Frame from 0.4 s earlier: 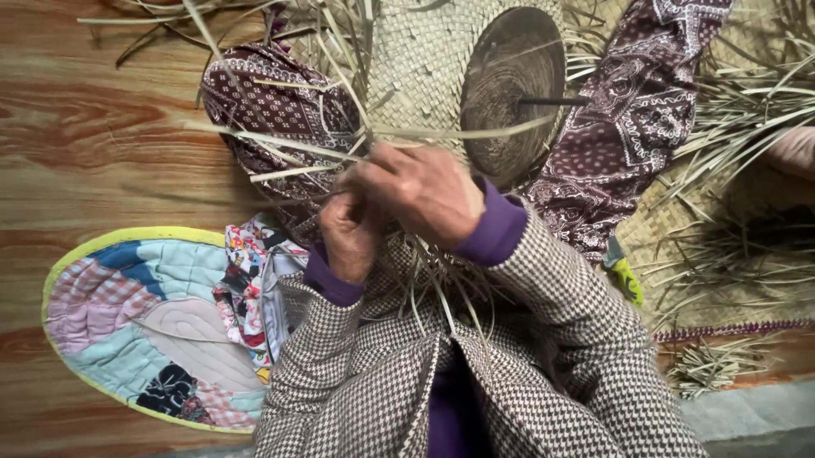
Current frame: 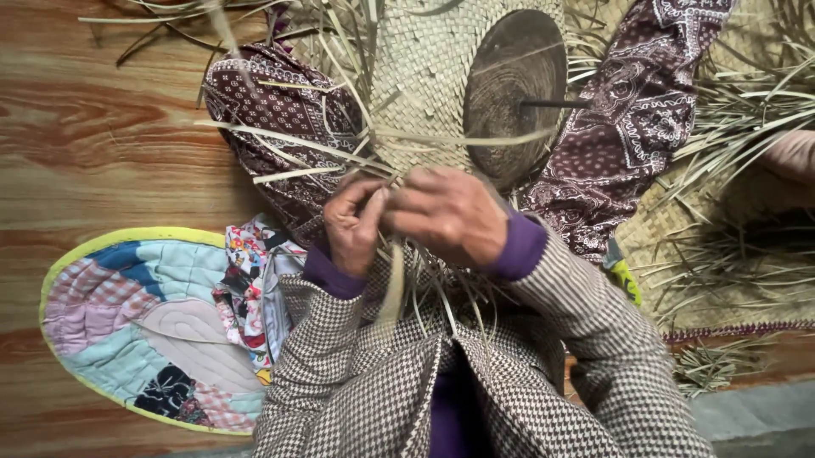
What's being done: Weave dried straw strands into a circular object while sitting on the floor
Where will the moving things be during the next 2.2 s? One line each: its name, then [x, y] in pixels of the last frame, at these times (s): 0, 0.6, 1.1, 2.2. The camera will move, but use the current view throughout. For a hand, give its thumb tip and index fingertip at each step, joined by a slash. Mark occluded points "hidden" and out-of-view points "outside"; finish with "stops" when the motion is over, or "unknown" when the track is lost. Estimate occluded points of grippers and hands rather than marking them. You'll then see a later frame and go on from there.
left hand: [383, 190]/[390, 187] [386, 186]/[389, 186] [387, 184]/[385, 184] [389, 174]/[393, 175]
right hand: [395, 208]/[397, 215] [411, 192]/[418, 198] [382, 188]/[379, 183] [411, 194]/[422, 196]

